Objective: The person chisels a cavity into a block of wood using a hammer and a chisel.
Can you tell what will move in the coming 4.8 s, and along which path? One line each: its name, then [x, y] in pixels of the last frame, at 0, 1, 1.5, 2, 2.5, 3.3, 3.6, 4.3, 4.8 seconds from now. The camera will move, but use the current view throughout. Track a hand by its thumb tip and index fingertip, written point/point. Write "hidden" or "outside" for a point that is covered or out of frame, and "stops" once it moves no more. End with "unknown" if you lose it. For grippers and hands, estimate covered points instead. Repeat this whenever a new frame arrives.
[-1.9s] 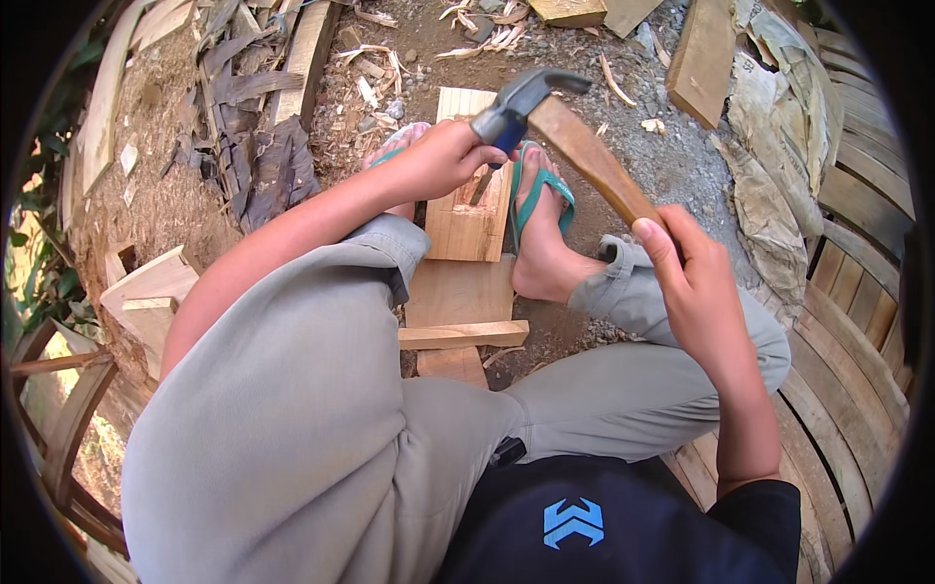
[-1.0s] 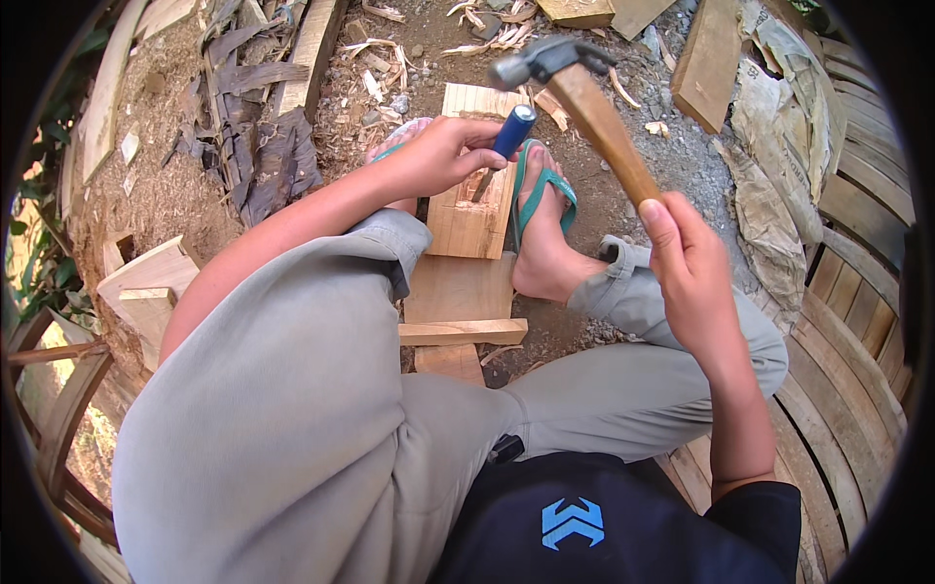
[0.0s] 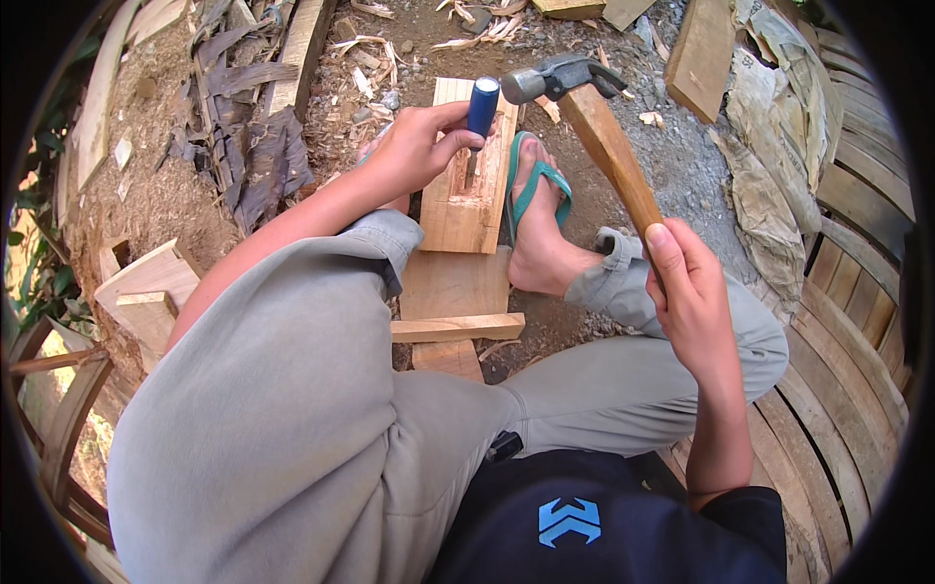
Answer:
claw hammer with wooden handle: [608, 152] [579, 200] [516, 203] [600, 158] [573, 163] [604, 122] [617, 163] [629, 222] [649, 222]
blue-handled chisel: [478, 131] [435, 74] [368, 58] [444, 124] [458, 135] [484, 147] [507, 163] [508, 192] [506, 157]
left hand: [470, 139]/[485, 124] [437, 79]/[437, 56] [357, 50]/[351, 35] [440, 117]/[454, 97] [452, 134]/[472, 117] [481, 155]/[497, 144] [506, 181]/[515, 165] [506, 212]/[520, 189] [501, 168]/[518, 143]
right hand: [654, 228]/[653, 267] [611, 256]/[612, 282] [542, 241]/[561, 239] [614, 206]/[624, 212] [597, 215]/[601, 221] [640, 210]/[636, 215] [652, 236]/[640, 242] [644, 293]/[630, 305] [665, 297]/[647, 303]

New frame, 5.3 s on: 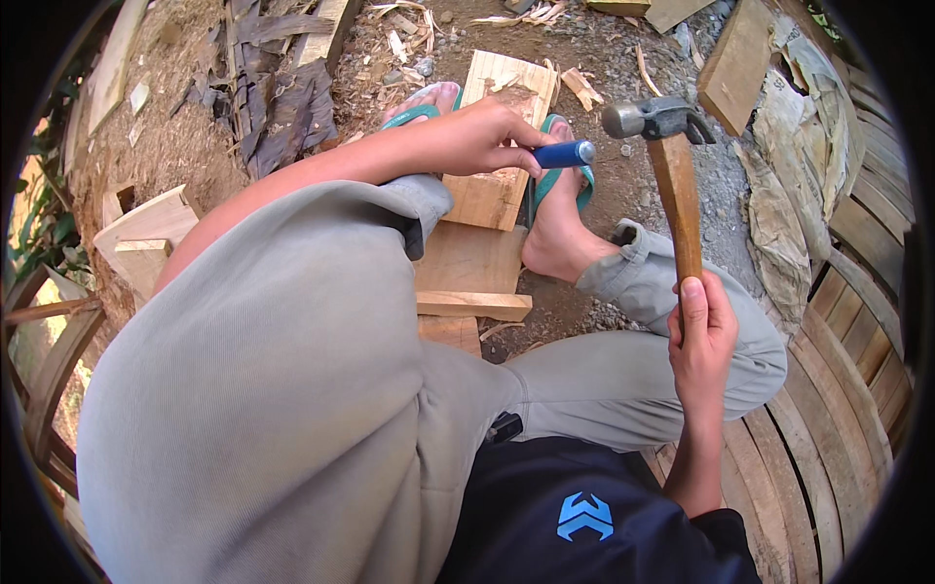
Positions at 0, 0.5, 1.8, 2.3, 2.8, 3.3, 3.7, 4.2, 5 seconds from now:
claw hammer with wooden handle: [678, 196] [633, 225] [551, 147] [563, 178] [626, 164] [641, 105] [647, 123] [653, 144] [653, 144]
blue-handled chisel: [538, 158] [541, 184] outside [452, 39] [474, 69] hidden hidden hidden hidden
wood block with chiseled cavity: [497, 142] [497, 142] [497, 142] [497, 142] [497, 142] [497, 142] [497, 142] [491, 139] [520, 209]
left hand: [534, 171]/[546, 154] [533, 198]/[556, 182] outside [458, 41]/[455, 22] [473, 70]/[479, 48] unknown
right hand: [688, 278]/[668, 278] [650, 297]/[637, 303] [566, 197]/[580, 181] [588, 228]/[602, 216] [632, 223]/[635, 216] [651, 153]/[660, 143] [558, 83]/[571, 60] [483, 68]/[505, 53] [527, 166]/[524, 92]

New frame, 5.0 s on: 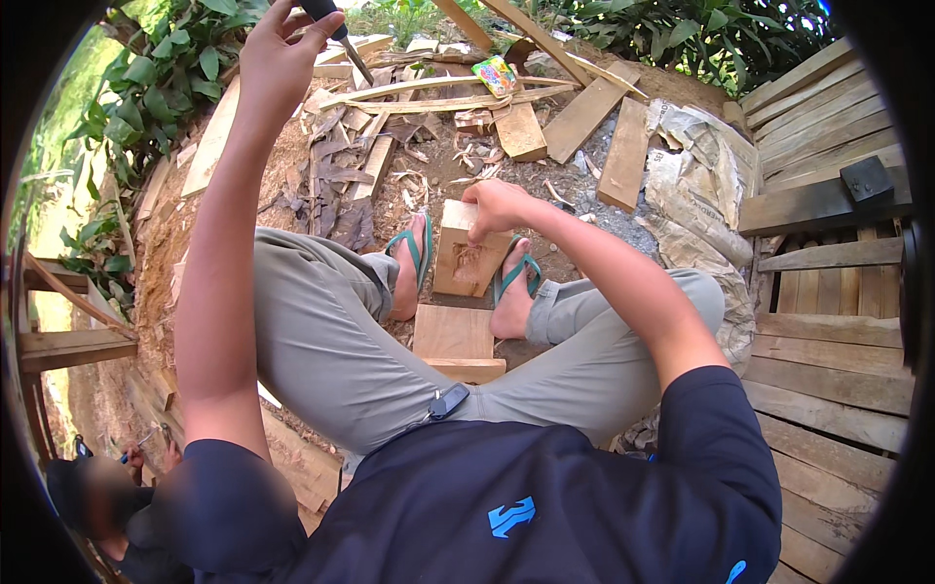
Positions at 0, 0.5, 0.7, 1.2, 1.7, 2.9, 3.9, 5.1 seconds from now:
blue-handled chisel: [336, 29] [317, 37] [310, 39] [336, 25] [323, 37] [357, 66] hidden hidden
wood block with chiseled cavity: [470, 250] [511, 89] [543, 127] [539, 123] [505, 158] [467, 246] stops
left hand: [334, 15]/[327, 1] [322, 28]/[306, 16] [316, 27]/[300, 15] [347, 19]/outside [330, 24]/[312, 13] [358, 26]/outside [333, 24]/[320, 4] [322, 23]/[308, 3]
right hand: [477, 242]/[474, 208] [526, 120]/[527, 87] [549, 152]/[544, 140] [556, 152]/[553, 143] [538, 141]/[544, 127] [470, 251]/[468, 229] [467, 248]/[469, 240] [474, 235]/[474, 229]

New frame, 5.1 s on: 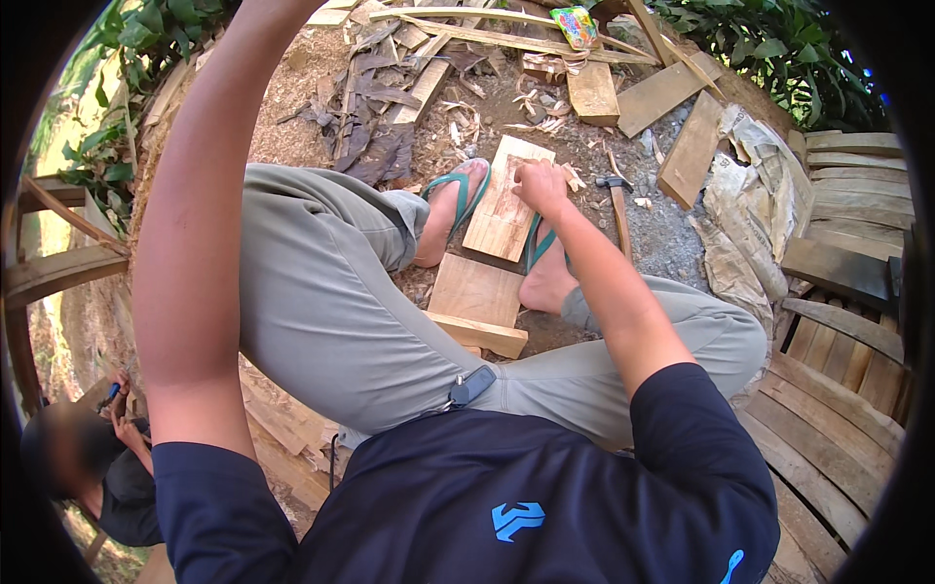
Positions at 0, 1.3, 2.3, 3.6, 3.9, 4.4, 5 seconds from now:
wood block with chiseled cavity: [510, 199] [510, 199] [511, 200] [534, 190] [640, 99] outside outside
right hand: [519, 188]/[520, 182] [509, 202]/[521, 182] [527, 179]/[542, 141] [551, 182]/[578, 136] [667, 85]/[699, 90] outside/[646, 11] outside

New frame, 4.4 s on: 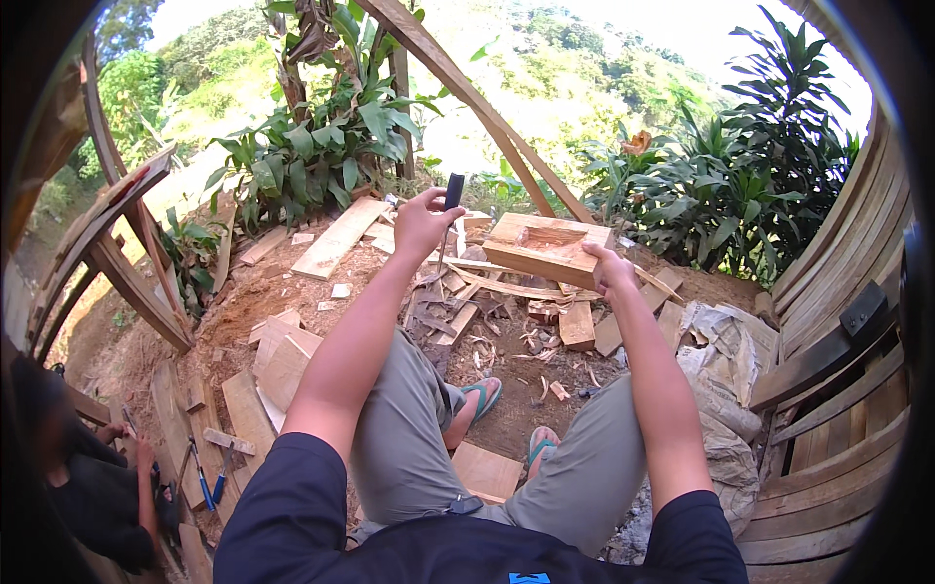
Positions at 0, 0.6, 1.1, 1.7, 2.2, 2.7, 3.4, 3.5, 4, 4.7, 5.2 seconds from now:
blue-handled chisel: [449, 216] [410, 224] [372, 241] [421, 252] [472, 234] [489, 228] [445, 204] [447, 202] [457, 206] [477, 214] [491, 224]
wood block with chiseled cavity: [546, 248] [551, 241] [565, 235] [554, 250] [522, 279] [522, 276] [550, 372] [545, 383] [523, 414] stops
left hand: [464, 212]/[451, 197] [421, 220]/[410, 210] [382, 237]/[371, 226] [427, 255]/[422, 238] [476, 230]/[463, 221] [494, 223]/[482, 207] [454, 199]/[436, 190] [452, 196]/[437, 187] [460, 200]/[451, 184] [478, 204]/[470, 189] [493, 212]/[488, 197]
right hand: [586, 243]/[594, 257] [573, 240]/[607, 243] [589, 233]/[619, 236] [575, 245]/[608, 247] [547, 262]/[576, 263] [548, 260]/[577, 256] [556, 359]/[561, 326] [550, 370]/[551, 336] [537, 393]/[533, 373] [527, 390]/[531, 369] [528, 390]/[535, 383]

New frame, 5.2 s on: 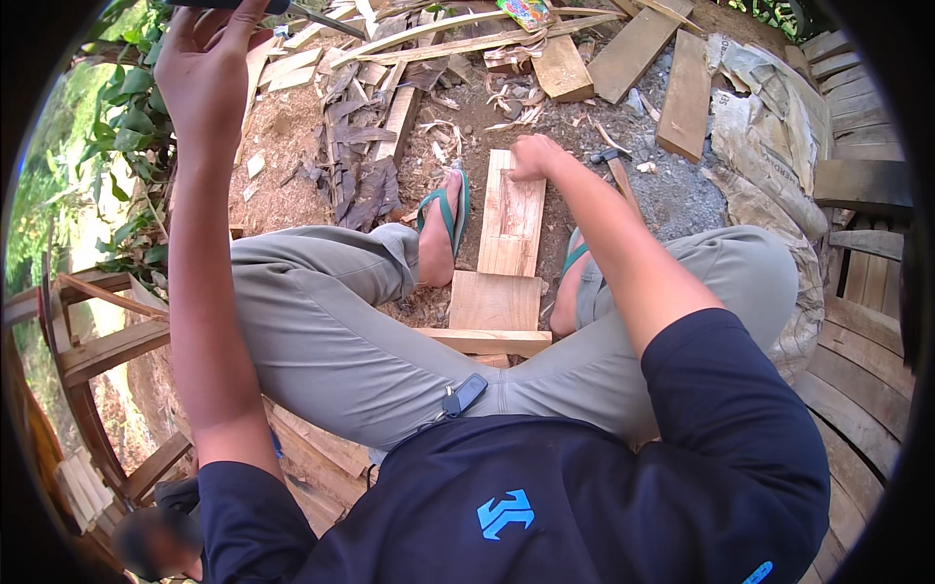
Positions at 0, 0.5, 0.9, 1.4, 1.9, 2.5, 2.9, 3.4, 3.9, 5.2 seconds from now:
claw hammer with wooden handle: [621, 181] [621, 181] [621, 181] [621, 181] [619, 184] [638, 107] [598, 118] [571, 121] [588, 128] [628, 134]
blue-handled chisel: [278, 6] [270, 6] outside [247, 6] [245, 10] [266, 4] [465, 100] [482, 124] [485, 132] [489, 140]
left hand: outside outside outside [227, 1]/outside outside outside [477, 86]/[462, 79] [491, 114]/[481, 104] [500, 133]/[489, 120] [503, 143]/[496, 129]
right hand: [517, 173]/[523, 159] [521, 134]/[517, 125] [694, 43]/[665, 3] [657, 216]/[658, 205] [625, 209]/[631, 203] [647, 140]/[645, 135] [631, 148]/[630, 140] [594, 152]/[589, 143] [579, 152]/[587, 142] [620, 158]/[631, 151]

